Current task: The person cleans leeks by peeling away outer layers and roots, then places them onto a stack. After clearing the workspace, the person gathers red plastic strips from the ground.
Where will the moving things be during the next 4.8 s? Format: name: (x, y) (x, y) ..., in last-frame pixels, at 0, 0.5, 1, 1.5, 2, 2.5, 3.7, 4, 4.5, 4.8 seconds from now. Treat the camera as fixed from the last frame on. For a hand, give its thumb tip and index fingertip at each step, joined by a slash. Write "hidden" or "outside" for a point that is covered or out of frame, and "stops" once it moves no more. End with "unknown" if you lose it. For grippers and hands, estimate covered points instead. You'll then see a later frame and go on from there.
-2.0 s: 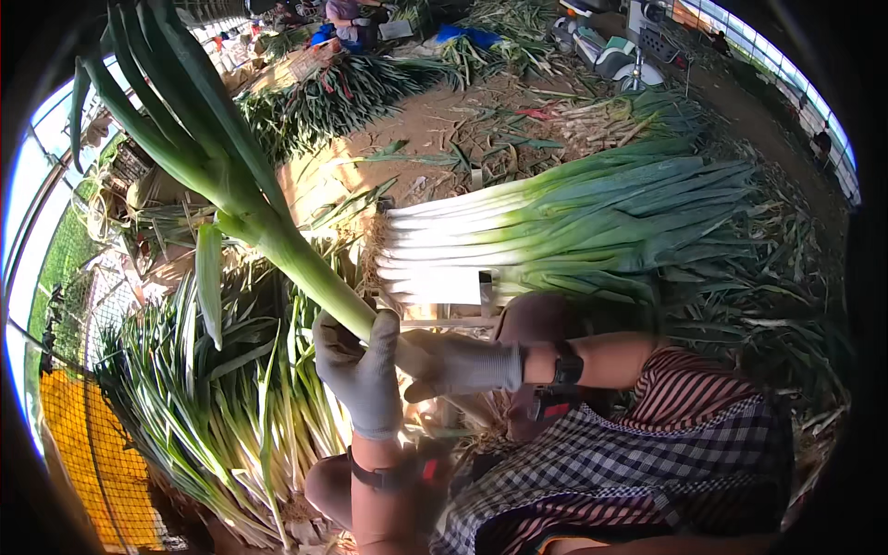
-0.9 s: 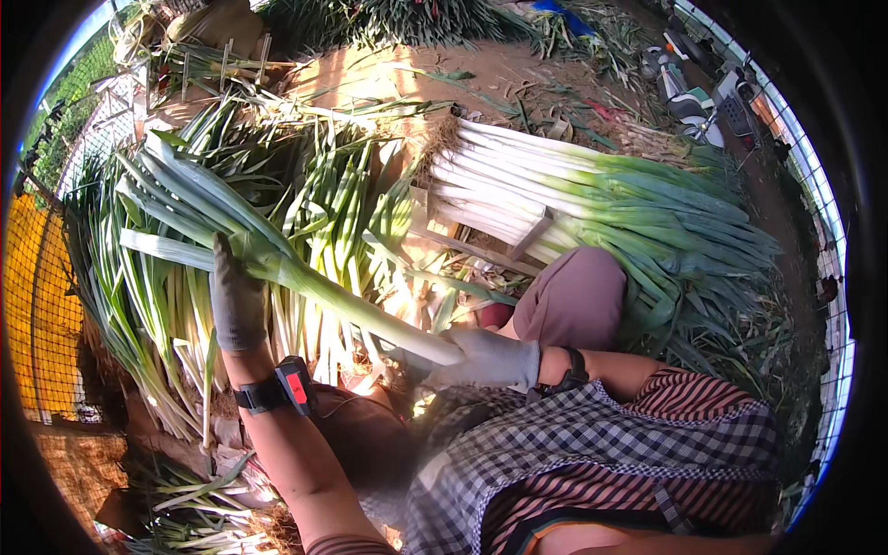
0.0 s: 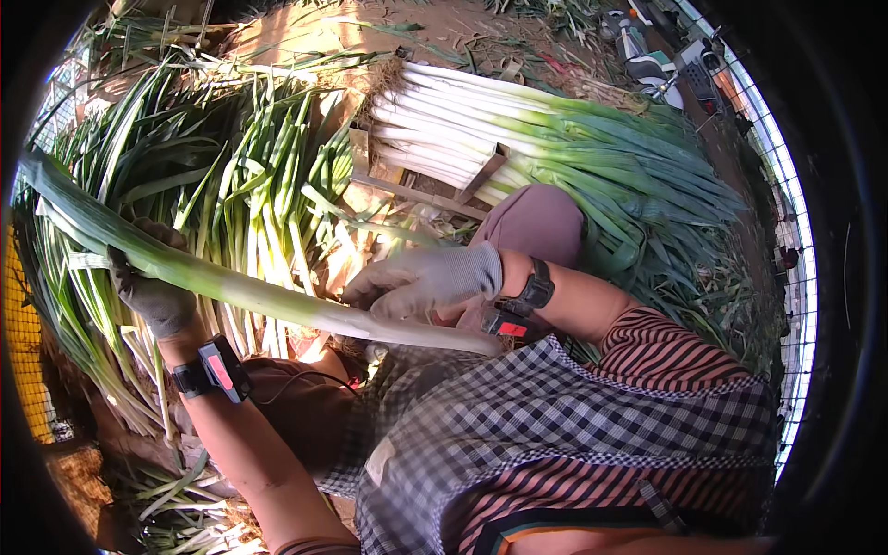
large leek: (236, 289) (243, 270) (249, 261) (243, 264) (236, 268) (234, 270) (190, 352) (210, 347) (162, 333) (170, 270)
outer leek leaf with white sheath: hidden (163, 217) (199, 207) (370, 214) (355, 312) (349, 297) (423, 343) (518, 283) (542, 211) (368, 288)
left hand: (118, 247)/(137, 205) (143, 232)/(156, 201) (188, 223)/(182, 191) (175, 231)/(185, 213) (147, 231)/(164, 198) (132, 243)/(165, 193) (73, 362)/(71, 339) (91, 393)/(90, 375) (90, 405)/(88, 380) (88, 356)/(88, 313)
right hand: (373, 322)/(351, 306) (190, 272)/(197, 217) (212, 252)/(212, 225) (384, 275)/(360, 237) (281, 282)/(290, 255) (297, 236)/(308, 225) (439, 299)/(431, 324) (536, 242)/(533, 257) (590, 174)/(573, 191) (378, 305)/(352, 249)

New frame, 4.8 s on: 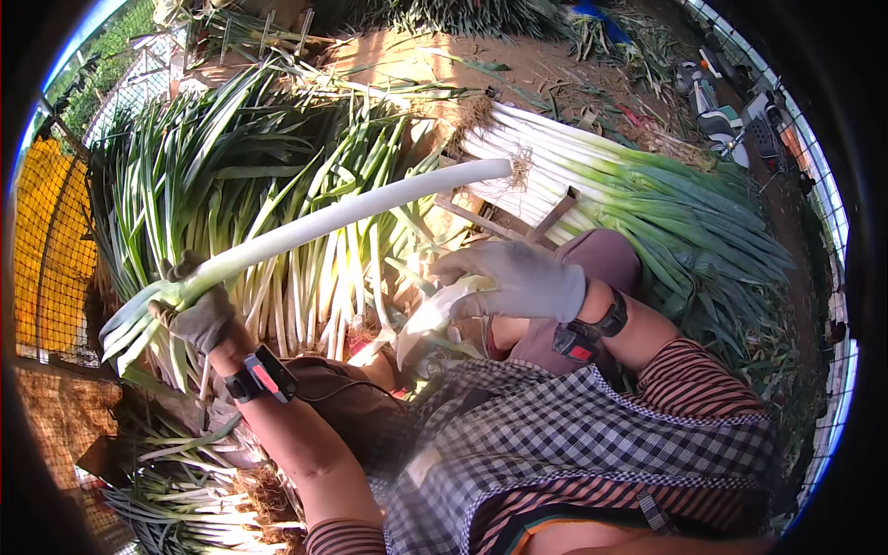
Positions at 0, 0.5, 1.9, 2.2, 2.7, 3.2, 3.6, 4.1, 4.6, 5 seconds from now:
large leek: (250, 254) (383, 174) (568, 145) (524, 127) (566, 264) (582, 305) (673, 266) hidden (698, 214) (649, 214)
left hand: (145, 309)/(157, 271) (263, 204)/(308, 218) (195, 218)/(158, 211) (407, 218)/(401, 193) (358, 324)/(372, 329) (419, 375)/(409, 362) (580, 303)/(518, 282) (572, 168)/(566, 148) (549, 202)/(546, 182) (550, 212)/(539, 182)
right hand: (453, 319)/(435, 266) (420, 175)/(400, 148) (611, 119)/(591, 119) (534, 99)/(526, 108) (482, 243)/(491, 238) (491, 273)/(496, 262) (630, 218)/(622, 213) unknown

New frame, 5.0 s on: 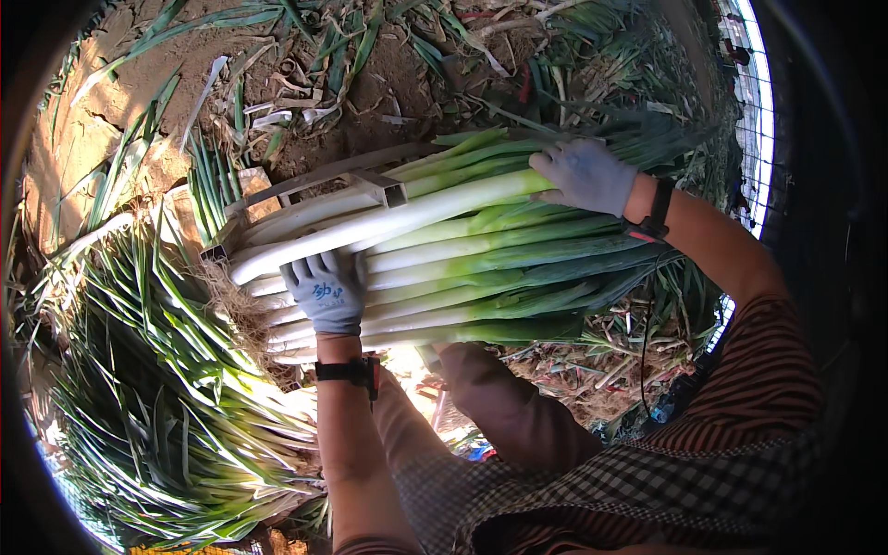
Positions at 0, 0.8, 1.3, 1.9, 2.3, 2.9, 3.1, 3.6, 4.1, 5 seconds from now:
large leek: (479, 194) (475, 192) (459, 183) (471, 191) (438, 190) (487, 197) (488, 192) (484, 181) (437, 167) (437, 167)
left hand: (357, 253)/(323, 234) (364, 253)/(327, 237) (350, 242)/(323, 213) (347, 224)/(333, 184) (336, 202)/(319, 193) (332, 205)/(319, 200) (332, 205)/(321, 200) (331, 204)/(320, 196) (347, 202)/(318, 177) (336, 301)/(305, 278)
right hand: (542, 198)/(552, 167) (518, 197)/(530, 166) (489, 193)/(507, 163) (494, 219)/(514, 183) (462, 194)/(470, 149) (567, 188)/(579, 164) (610, 174)/(613, 156) (622, 179)/(629, 148) (437, 266)/(426, 213) (438, 257)/(432, 199)

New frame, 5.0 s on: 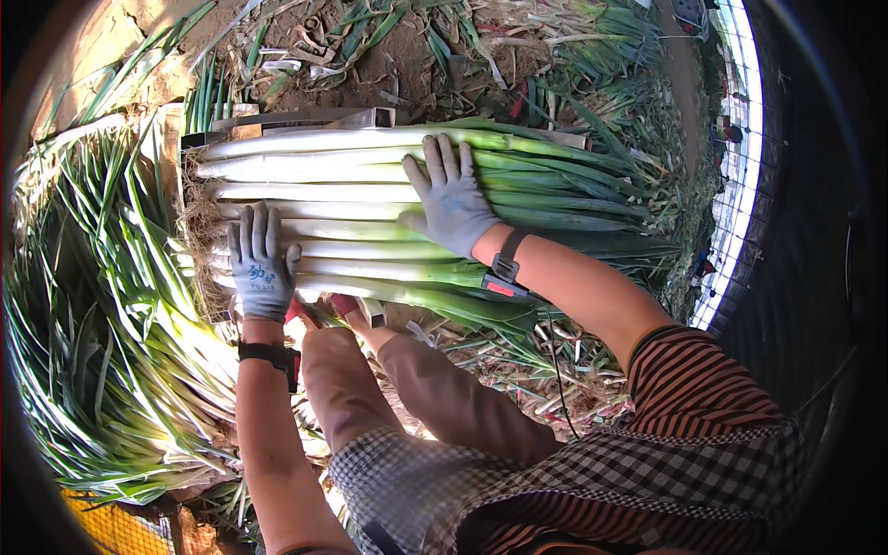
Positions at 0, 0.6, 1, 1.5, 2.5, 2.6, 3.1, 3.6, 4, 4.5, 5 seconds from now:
left hand: (292, 237)/(269, 202) (295, 237)/(273, 206) (299, 234)/(274, 203) (297, 232)/(273, 201) (279, 226)/(263, 198) (285, 225)/(270, 194) (281, 226)/(262, 194) (281, 230)/(263, 198) (294, 234)/(274, 199) (292, 239)/(263, 211) (347, 450)/(341, 445)
right hand: (404, 214)/(412, 156) (404, 226)/(411, 163) (421, 295)/(413, 242) (421, 299)/(410, 245) (485, 310)/(466, 279) (532, 315)/(513, 280) (577, 329)/(554, 294) (575, 259)/(588, 243) (554, 253)/(555, 232) (544, 354)/(534, 358) (391, 382)/(386, 368)

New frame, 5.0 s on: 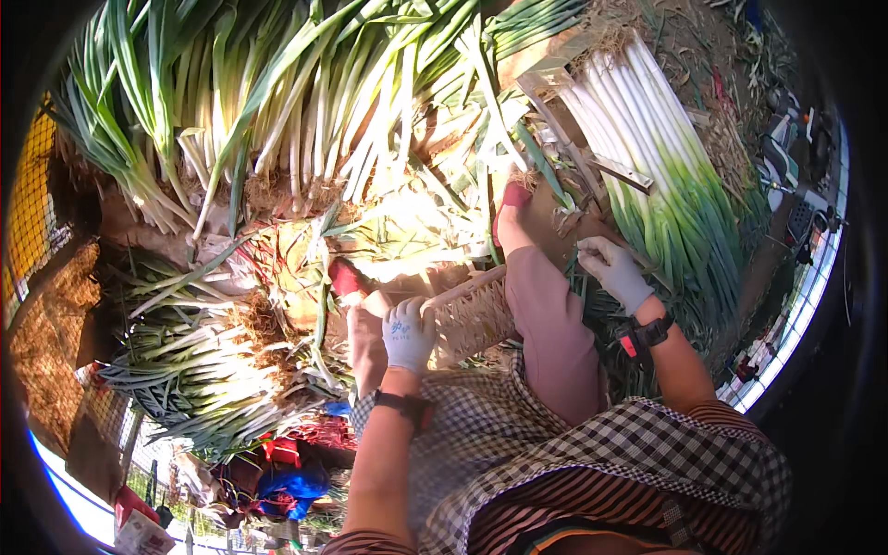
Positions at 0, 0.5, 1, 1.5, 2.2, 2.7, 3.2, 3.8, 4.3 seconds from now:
bunch of red plastic strips: (271, 257) (271, 257) (264, 254) (333, 310) (320, 331) (305, 316) (303, 348) (284, 455) (289, 450)
left hand: (428, 309)/(423, 300) (390, 315)/(392, 307) (366, 328)/(373, 318) (361, 325)/(366, 317) (346, 336)/(346, 330) (342, 332)/(342, 322) (338, 344)/(338, 330) (300, 439)/(295, 437) (300, 446)/(298, 444)
right hand: (581, 257)/(580, 246) (385, 252)/(390, 241) (293, 265)/(290, 263) (395, 337)/(406, 329) (281, 259)/(271, 255) (322, 275)/(318, 271) (287, 313)/(288, 308) (314, 465)/(315, 440) (293, 432)/(288, 422)

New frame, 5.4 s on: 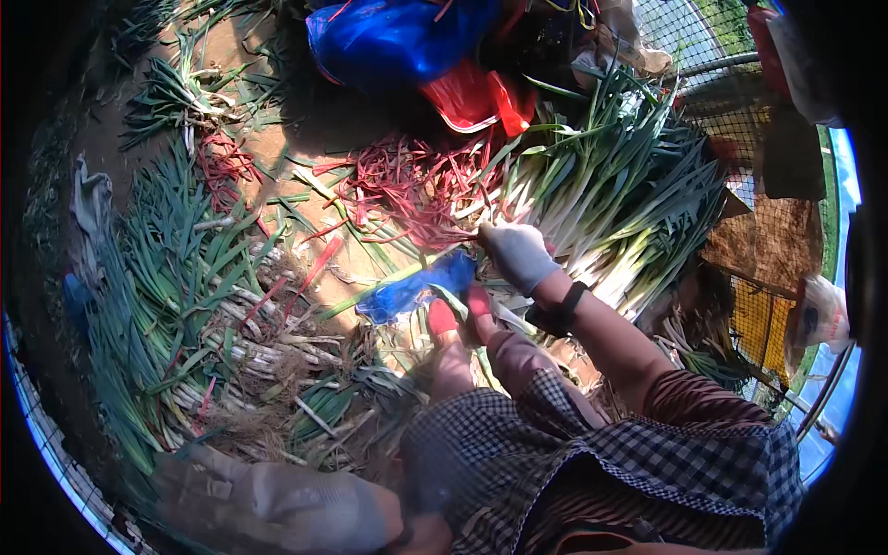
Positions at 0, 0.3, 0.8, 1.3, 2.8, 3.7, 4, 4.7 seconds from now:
bunch of red plastic strips: (451, 233) (457, 199) (438, 293) (302, 200) (186, 121) (178, 260) (203, 286) (184, 270)
single red plastic strip: hidden hidden hidden hidden hidden hidden (229, 340) (321, 397)
right hand: (490, 251)/(492, 246) (501, 215)/(495, 196) (462, 306)/(463, 299) (320, 211)/(324, 203) (194, 125)/(194, 124) (167, 236)/(171, 246) (192, 232)/(195, 245) (166, 242)/(168, 237)

